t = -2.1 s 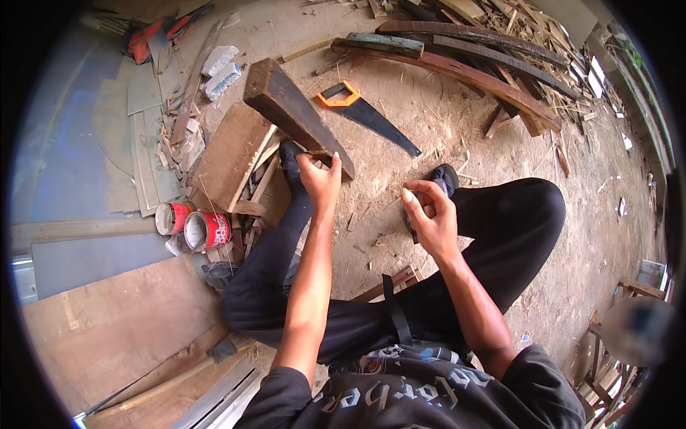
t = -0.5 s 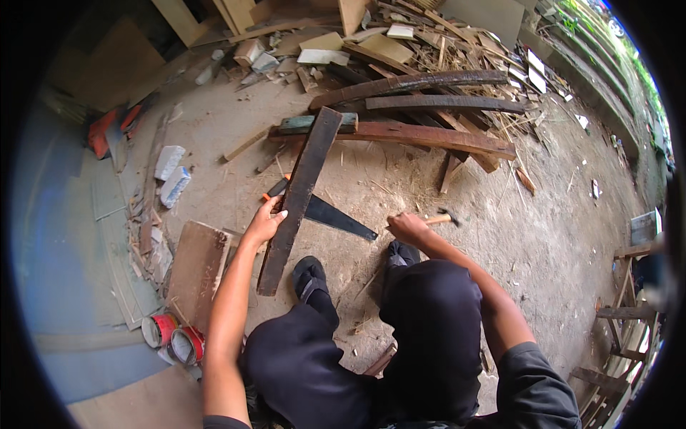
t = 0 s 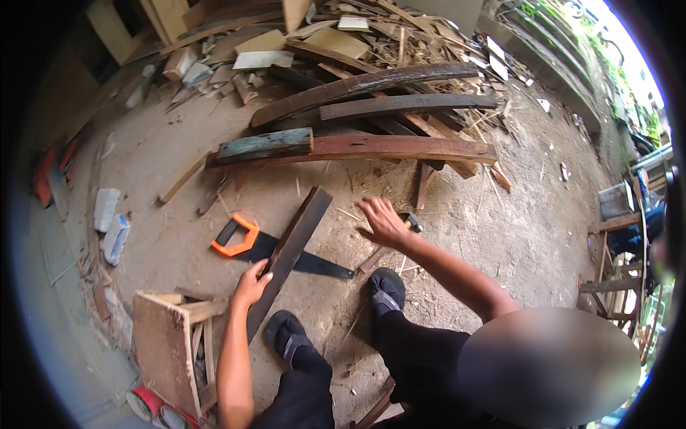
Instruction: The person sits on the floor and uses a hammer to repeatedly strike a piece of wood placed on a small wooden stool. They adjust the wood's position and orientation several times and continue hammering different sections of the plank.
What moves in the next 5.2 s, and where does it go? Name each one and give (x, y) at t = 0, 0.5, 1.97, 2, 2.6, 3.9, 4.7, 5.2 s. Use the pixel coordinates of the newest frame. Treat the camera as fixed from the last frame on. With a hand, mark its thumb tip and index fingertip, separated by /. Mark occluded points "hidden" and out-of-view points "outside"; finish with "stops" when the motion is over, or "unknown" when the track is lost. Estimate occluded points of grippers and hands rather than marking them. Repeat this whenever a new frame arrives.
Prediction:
dark flat wooden plank: (287, 257) (286, 256) (286, 260) (286, 262) (288, 257) (282, 265) (252, 285) (180, 275)
thick brown wooden beam with mortise holes: hidden (314, 120) (314, 120) (314, 120) (314, 120) (322, 175) (357, 234) (297, 160)
long reddish beam with teal block: (354, 147) (354, 147) (354, 147) (351, 152) (351, 109) (371, 115) stops
long dark gray plank: (409, 104) (410, 106) (418, 92) stops
left hand: (271, 276)/(269, 261) (282, 291)/(268, 267) (275, 303)/(265, 276) (275, 304)/(265, 278) (275, 300)/(265, 274) (279, 297)/(259, 273) (253, 346)/(235, 320) (240, 335)/(201, 300)
right hand: (357, 230)/(358, 202) (365, 120)/(363, 94) (375, 139)/(387, 121) (372, 147)/(381, 123) (377, 128)/(384, 93) (338, 177)/(351, 193) (382, 254)/(381, 235) (299, 284)/(281, 249)

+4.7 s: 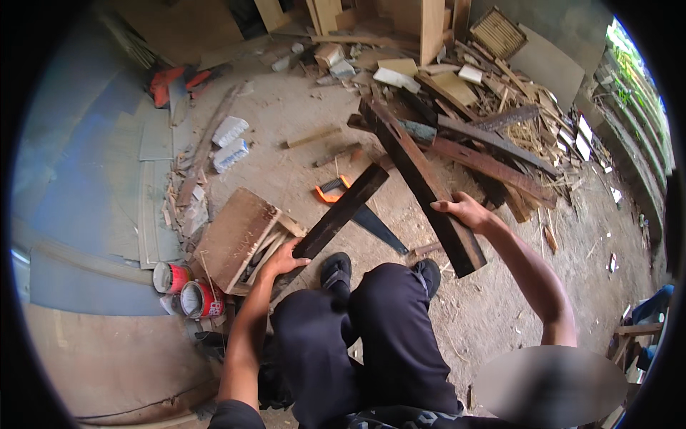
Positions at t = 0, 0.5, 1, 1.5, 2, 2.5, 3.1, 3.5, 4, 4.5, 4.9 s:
dark flat wooden plank: (334, 220) (302, 176) (301, 216) (280, 232) (303, 217) (308, 218) (301, 210) (294, 213) (291, 223) (293, 222) (295, 212)
thick brown wooden beam with mortise holes: (423, 184) (406, 140) (371, 215) (386, 203) (336, 213) (331, 221) (323, 212) (314, 217) (312, 231) (314, 237) (330, 231)
left hand: (310, 262)/(307, 240) (316, 234)/(303, 201) (313, 262)/(303, 235) (312, 253)/(294, 220) (329, 239)/(314, 215) (334, 240)/(324, 214) (326, 221)/(319, 199) (321, 226)/(313, 208) (323, 239)/(314, 213) (324, 241)/(314, 213) (316, 223)/(308, 206)
right hand: (433, 207)/(437, 211) (374, 217)/(374, 189) (367, 261)/(368, 227) (365, 248)/(368, 233) (344, 249)/(345, 211) (344, 253)/(342, 219) (350, 245)/(346, 202) (382, 216)/(392, 193) (319, 229)/(316, 185) (313, 234)/(308, 179) (324, 208)/(327, 163)

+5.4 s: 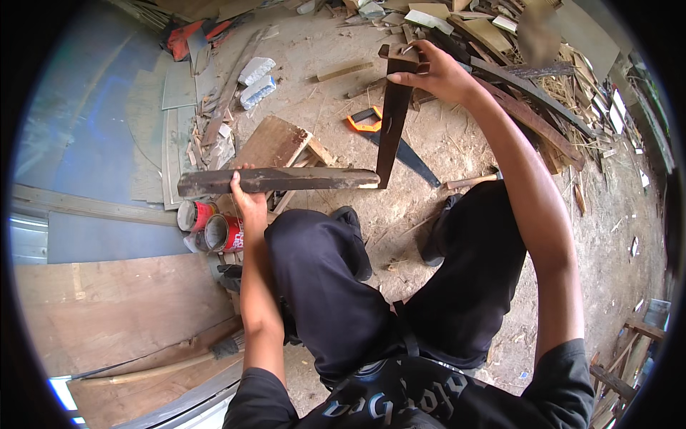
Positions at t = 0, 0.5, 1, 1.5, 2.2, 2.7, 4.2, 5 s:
dark flat wooden plank: (279, 180) (274, 171) (305, 161) (312, 197) (291, 126) (359, 78) (446, 142) (446, 142)
thick brown wooden beam with mortise holes: (394, 116) (391, 119) (379, 130) (398, 113) (441, 101) (505, 94) (356, 176) (308, 169)
left hand: (234, 174)/(238, 167) (257, 159)/(246, 155) (300, 154)/(288, 143) (270, 193)/(276, 193) (283, 116)/(281, 115) (312, 47)/(313, 51) (387, 154)/(367, 126) (290, 132)/(268, 129)
right hand: (394, 79)/(407, 50) (390, 85)/(394, 51) (358, 106)/(363, 62) (387, 76)/(397, 40) (432, 62)/(451, 35) (514, 64)/(537, 50) (371, 124)/(359, 87) (327, 185)/(340, 169)

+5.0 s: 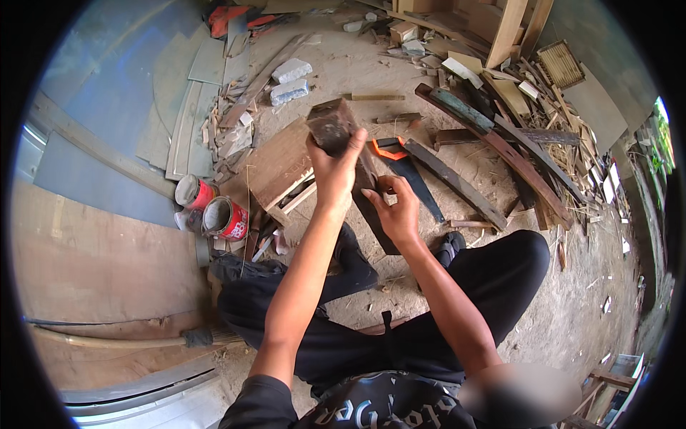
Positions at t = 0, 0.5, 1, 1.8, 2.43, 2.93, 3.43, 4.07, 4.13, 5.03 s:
thick brown wooden beam with mortise holes: (356, 172) (359, 168) (396, 163) (360, 183) (395, 206) (353, 173) (357, 179) (363, 172) (366, 170) (344, 154)
claw hammer with wooden handle: (472, 224) (472, 224) (472, 224) (472, 224) (472, 224) (472, 224) (472, 230) (479, 237) (482, 239) (380, 208)
left hand: (361, 132)/(330, 124) (364, 140)/(332, 133) (352, 144)/(371, 144) (340, 167)/(344, 157) (359, 258)/(358, 232) (333, 170)/(325, 148) (313, 150)/(325, 138) (324, 131)/(329, 120) (329, 131)/(336, 122) (301, 100)/(321, 98)
right hand: (366, 193)/(381, 181) (369, 201)/(386, 173) (387, 184)/(409, 165) (371, 236)/(390, 202) (389, 194)/(391, 204) (416, 181)/(396, 204) (458, 222)/(462, 235) (477, 240)/(478, 239) (479, 245)/(479, 246) (385, 227)/(394, 233)

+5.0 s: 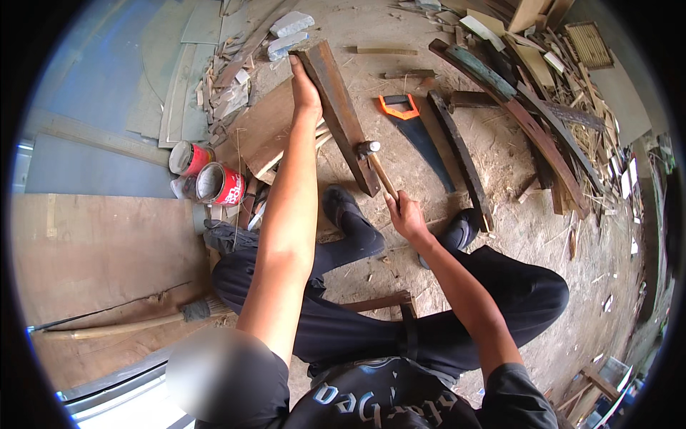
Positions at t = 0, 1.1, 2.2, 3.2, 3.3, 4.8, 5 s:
thick brown wooden beam with mortise holes: (340, 116) (322, 110) (334, 115) (317, 113) stops
claw hammer with wooden handle: (382, 177) (378, 187) (379, 179) (372, 187) (373, 188) stops
left hand: (287, 57)/(314, 53) (264, 67)/(300, 59) (281, 70)/(313, 63) (262, 76)/(303, 68) stops
right hand: (387, 197)/(397, 204) (376, 201)/(383, 197) (373, 177)/(378, 177) (367, 185)/(369, 180) (369, 187)/(369, 183) (368, 178)/(374, 187) (367, 178)/(371, 187)

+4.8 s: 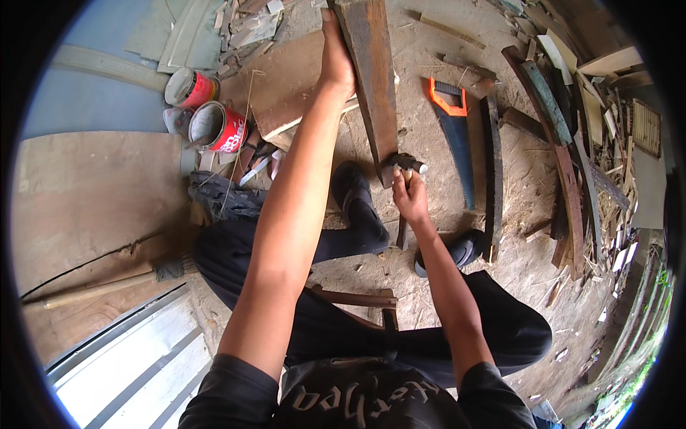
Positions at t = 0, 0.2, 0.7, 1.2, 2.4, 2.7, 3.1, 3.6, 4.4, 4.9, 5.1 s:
thick brown wooden beam with mortise holes: (374, 86) (373, 85) (367, 82) (368, 82) (401, 84) (403, 84) (420, 98) (397, 113) (407, 106) (421, 110) (421, 112)
claw hammer with wooden handle: (405, 184) (405, 185) (397, 185) (398, 179) (414, 182) (408, 183) (425, 195) (437, 194) (442, 183) (439, 175) (441, 169)
left hand: (316, 19)/(369, 19) (314, 14)/(374, 22) (305, 13)/(365, 21) (305, 2)/outside outside/(406, 15) outside/(411, 8) (411, 12)/(425, 25) (387, 31)/(383, 42) (427, 57)/(391, 58) (430, 58)/(402, 54) (434, 68)/(402, 61)
right hand: (395, 171)/(398, 182) (395, 171)/(395, 182) (389, 173)/(388, 171) (389, 169)/(390, 165) (403, 178)/(406, 172) (399, 180)/(404, 175) (411, 186)/(415, 181) (427, 192)/(447, 184) (429, 176)/(435, 167) (431, 171)/(438, 165) (427, 161)/(435, 161)

